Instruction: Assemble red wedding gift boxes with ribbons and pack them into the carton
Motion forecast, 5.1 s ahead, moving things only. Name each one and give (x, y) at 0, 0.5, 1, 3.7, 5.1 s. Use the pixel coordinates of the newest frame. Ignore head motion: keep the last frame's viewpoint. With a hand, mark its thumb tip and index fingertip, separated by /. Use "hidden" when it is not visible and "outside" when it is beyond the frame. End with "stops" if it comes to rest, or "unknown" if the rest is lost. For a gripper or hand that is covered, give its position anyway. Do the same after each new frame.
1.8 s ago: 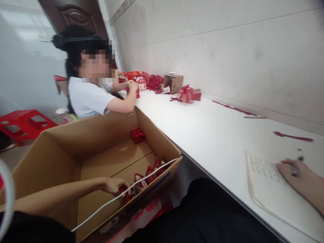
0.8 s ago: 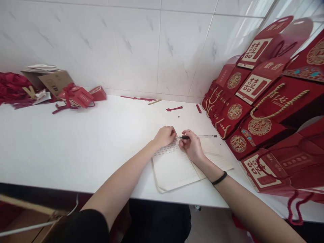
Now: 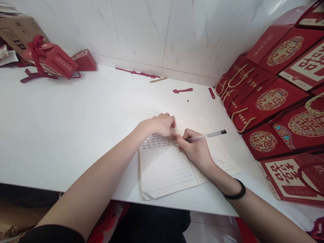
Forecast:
clear pen with black grip: (201, 137) (201, 137) (202, 137) hidden (189, 142)
red gift box with bow and cord handle: (53, 59) (53, 59) (53, 59) (66, 63) (163, 108)
left hand: (176, 139)/(173, 129) (175, 141)/(173, 129) (176, 141)/(174, 129) (78, 75)/(53, 67) (158, 98)/(160, 92)

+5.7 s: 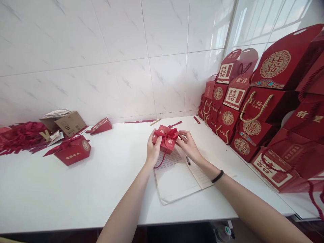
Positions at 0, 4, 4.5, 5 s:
red gift box with bow and cord handle: (166, 139) (166, 145) (167, 145) (169, 146)
right hand: (176, 139)/(179, 133) (165, 151)/(173, 164) (175, 158)/(182, 162) (176, 136)/(181, 142)

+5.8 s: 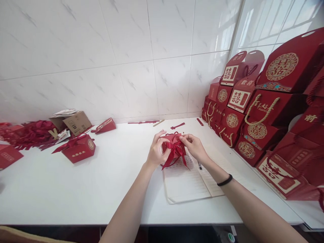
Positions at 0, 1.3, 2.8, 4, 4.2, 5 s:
left hand: (167, 148)/(170, 144) (167, 147)/(165, 149) (165, 142)/(161, 143) (161, 140)/(161, 146) (161, 140)/(161, 145) (171, 141)/(161, 134)
right hand: (180, 136)/(182, 143) (179, 137)/(181, 142) (178, 142)/(177, 141) (181, 138)/(185, 143) stops

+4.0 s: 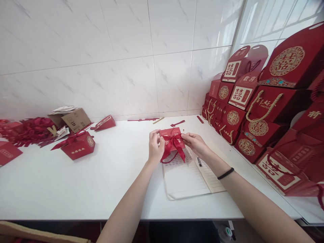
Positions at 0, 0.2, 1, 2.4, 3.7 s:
left hand: (161, 137)/(161, 142) (161, 137)/(161, 142) (171, 138)/(161, 131) (171, 140)/(167, 131) (162, 135)/(162, 139)
right hand: (181, 134)/(185, 139) (181, 135)/(185, 139) (182, 133)/(183, 137) (177, 144)/(187, 153) (180, 135)/(183, 140)

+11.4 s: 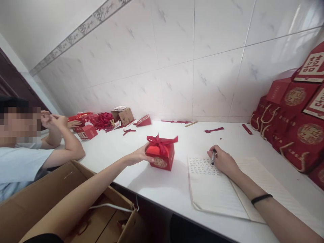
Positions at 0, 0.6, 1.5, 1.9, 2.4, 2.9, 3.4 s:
clear pen with black grip: (213, 157) (207, 187) (174, 212) (175, 217) (205, 217) outside (204, 176)
red tapered gift box with satin bow: (161, 153) (175, 190) (173, 191) (174, 189) (177, 195) stops
left hand: (155, 161)/(160, 146) (160, 175)/(163, 166) (168, 174)/(173, 173) (177, 180)/(177, 182) (177, 178)/(177, 180) (177, 177)/(176, 178) (165, 170)/(163, 172)
right hand: (209, 152)/(212, 154) (188, 184)/(189, 173) (167, 199)/(162, 196) (168, 201)/(162, 203) (187, 204)/(186, 195) (202, 222)/(193, 220) (187, 171)/(189, 165)

